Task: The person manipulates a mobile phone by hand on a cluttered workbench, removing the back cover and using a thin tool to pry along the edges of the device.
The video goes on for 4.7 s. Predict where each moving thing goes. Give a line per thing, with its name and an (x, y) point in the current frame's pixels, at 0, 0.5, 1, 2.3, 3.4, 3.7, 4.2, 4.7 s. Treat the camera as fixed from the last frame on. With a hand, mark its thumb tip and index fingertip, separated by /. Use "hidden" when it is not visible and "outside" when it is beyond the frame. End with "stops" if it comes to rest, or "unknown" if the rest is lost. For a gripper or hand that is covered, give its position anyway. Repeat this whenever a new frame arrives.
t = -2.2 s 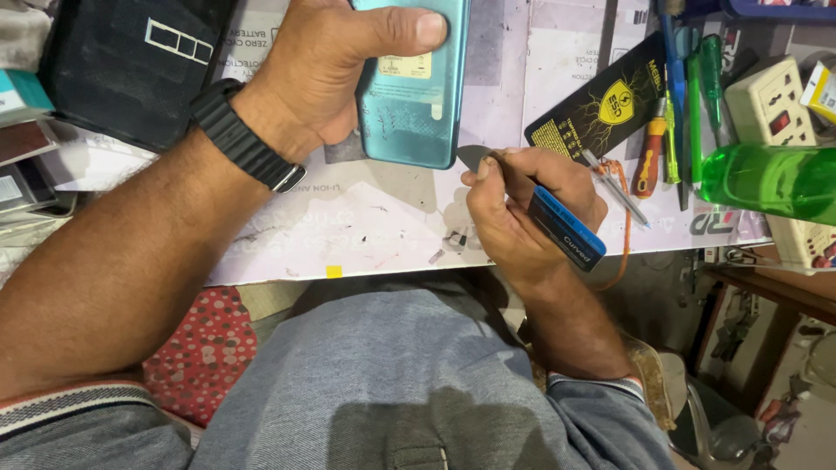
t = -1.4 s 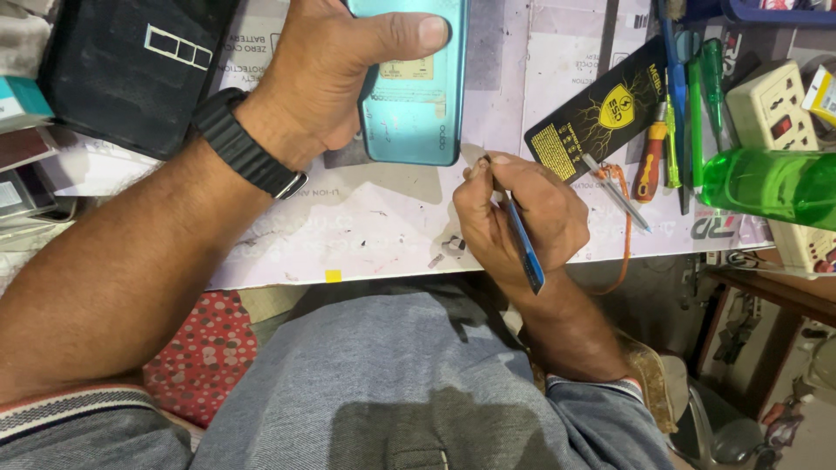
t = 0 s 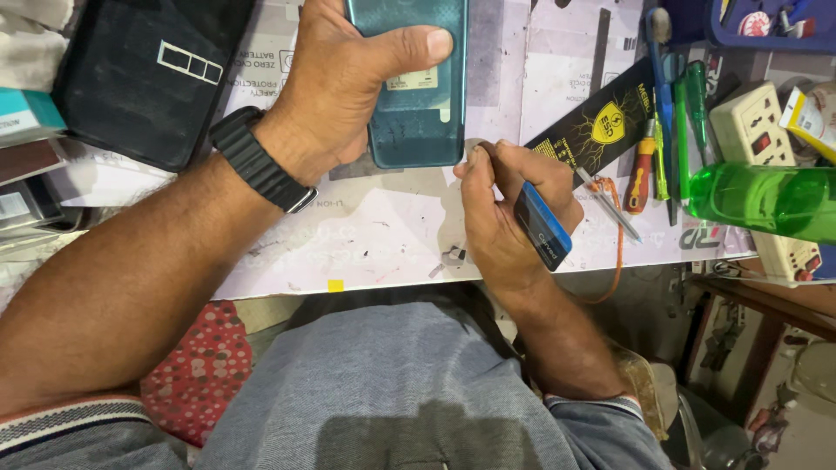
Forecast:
teal smartphone: (411, 52) (414, 51) (417, 50) (415, 35) (404, 42) (413, 55) (427, 70) (425, 67)
blue-handled metal pry tool: (525, 206) (537, 187) (558, 103) (504, 99) stops
green utility knife: (682, 141) (682, 141) (682, 141) (690, 124) (527, 214) (627, 268) (564, 245) (565, 242)
left hand: (444, 45)/(431, 13) (446, 49)/(441, 28) (445, 46)/(446, 11) (448, 54)/(448, 17) (433, 47)/(438, 21) (442, 60)/(445, 29) (454, 97)/(463, 47) (456, 97)/(460, 51)
right hand: (477, 155)/(511, 149) (481, 146)/(514, 140) (497, 150)/(544, 82) (675, 154)/(698, 130) (544, 239)/(518, 188) (593, 262)/(597, 204) (488, 170)/(520, 148) (497, 163)/(530, 149)

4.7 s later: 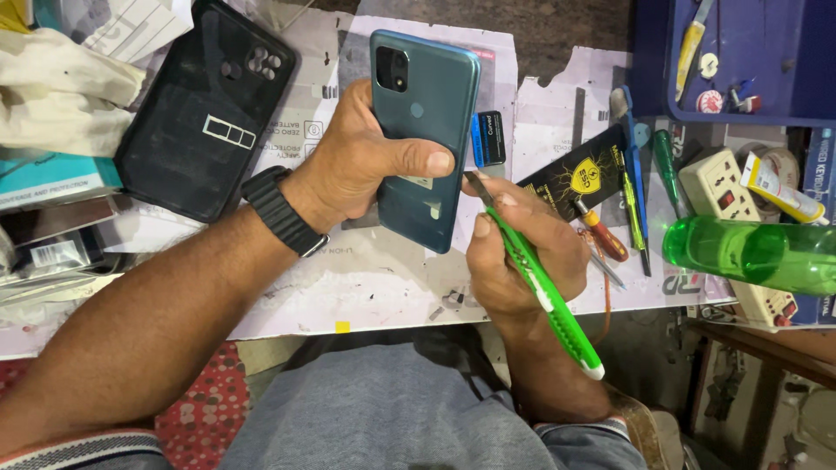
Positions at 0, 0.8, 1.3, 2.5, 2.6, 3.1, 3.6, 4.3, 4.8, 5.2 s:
teal smartphone: (422, 138) (422, 135) (419, 131) (414, 126) (416, 126) (417, 128) (411, 122) (406, 122) (401, 117) (401, 114)
green utility knife: (536, 277) (526, 276) (525, 275) (515, 279) (514, 276) (526, 272) (520, 275) (521, 275) (527, 280) (536, 279)
left hand: (447, 162)/(449, 126) (448, 155)/(452, 119) (446, 146)/(449, 113) (443, 137)/(442, 105) (444, 137)/(443, 104) (447, 139)/(447, 107) (441, 130)/(442, 97) (434, 121)/(436, 93) (428, 113)/(428, 94) (423, 105)/(423, 91)
right hand: (482, 213)/(508, 203) (480, 208)/(500, 198) (481, 205)/(499, 195) (473, 207)/(494, 196) (473, 206)/(495, 194) (478, 201)/(497, 192) (476, 201)/(495, 195) (475, 205)/(491, 197) (475, 212)/(492, 202) (476, 217)/(497, 204)

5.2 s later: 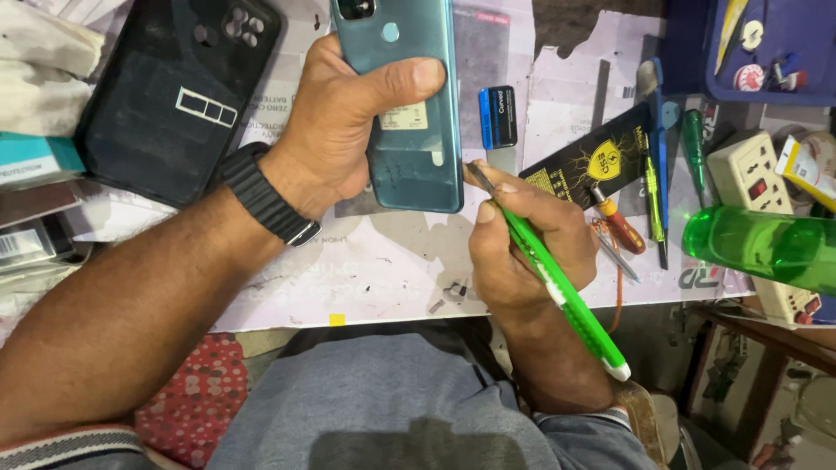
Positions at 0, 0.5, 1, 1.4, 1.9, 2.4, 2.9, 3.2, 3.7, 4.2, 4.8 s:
teal smartphone: (405, 85) (403, 87) (404, 88) (400, 90) (398, 91) (395, 91) (394, 93) (396, 92) (405, 95) (394, 99) (401, 99)
green utility knife: (550, 274) (547, 278) (544, 278) (539, 279) (541, 283) (540, 288) (540, 295) (542, 295) (561, 300) (668, 233) (591, 103)
left hand: (430, 74)/(430, 58) (428, 76)/(429, 62) (429, 80)/(430, 66) (427, 79)/(424, 64) (424, 78)/(423, 65) (420, 74)/(418, 66) (417, 76)/(417, 67) (418, 75)/(412, 73) (423, 64)/(414, 64) (413, 70)/(411, 70) (413, 61)/(415, 47)
right hand: (486, 203)/(509, 189) (481, 205)/(503, 194) (483, 204)/(504, 193) (480, 205)/(501, 195) (482, 209)/(500, 198) (483, 217)/(498, 206) (480, 223)/(498, 212) (482, 226)/(499, 216) (486, 225)/(499, 218) (583, 221)/(606, 228) (440, 181)/(443, 135)

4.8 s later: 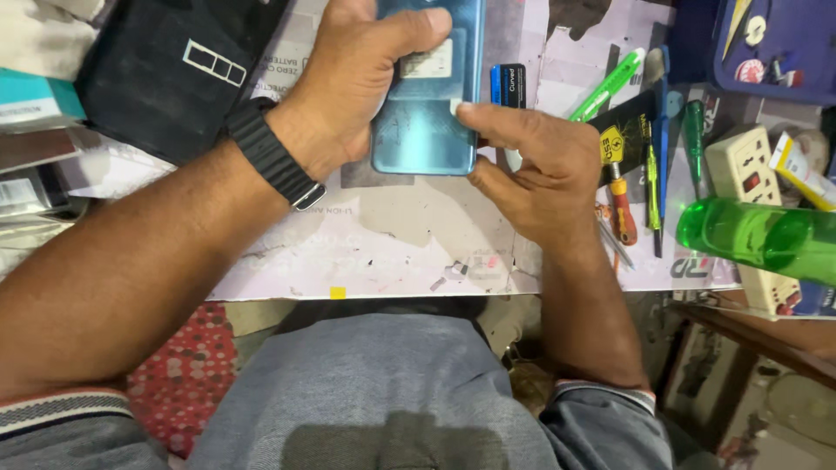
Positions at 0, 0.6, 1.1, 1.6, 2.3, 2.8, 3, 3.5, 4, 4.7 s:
teal smartphone: (427, 63) (443, 68) (447, 69) (473, 41) (492, 47) (491, 47) (489, 49) (473, 52) (433, 44) (442, 58)
left hand: (441, 23)/(442, 11) (436, 40)/(431, 28) (436, 44)/(430, 31) (447, 72)/outside (466, 73)/(481, 23) (468, 74)/(479, 26) (468, 74)/(476, 30) (480, 65)/outside (415, 17)/(473, 15) outside/(465, 33)
right hand: (459, 150)/(470, 100) (489, 130)/(496, 114) (492, 137)/(500, 115) (497, 137)/(512, 95) (510, 99)/(488, 95) (509, 101)/(487, 101) (507, 102)/(488, 106) (488, 95)/(489, 84) (430, 128)/(478, 95) (450, 124)/(451, 118)

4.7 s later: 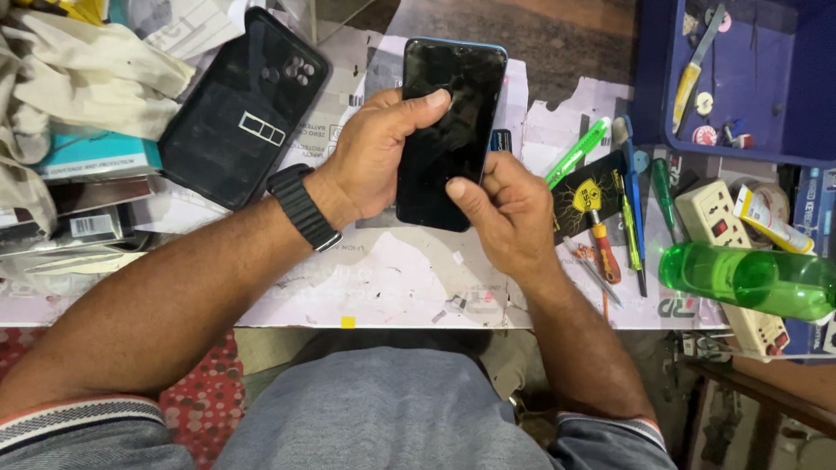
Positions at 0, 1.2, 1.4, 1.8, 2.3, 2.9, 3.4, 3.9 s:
teal smartphone: (448, 134) (396, 152) (395, 157) (394, 159) (397, 162) (444, 185) (440, 201) (445, 208)
left hand: (439, 95)/(465, 117) (394, 52)/(444, 141) (395, 55)/(443, 142) (397, 57)/(442, 144) (402, 62)/(444, 147) (462, 138)/(456, 129) (452, 148)/(439, 123) (451, 151)/(436, 135)
right hand: (455, 183)/(456, 178) (651, 152)/(607, 156) (648, 154)/(603, 157) (645, 152)/(601, 158) (649, 157)/(605, 162) (647, 158)/(603, 161) (637, 160)/(599, 161) (633, 159)/(596, 161)

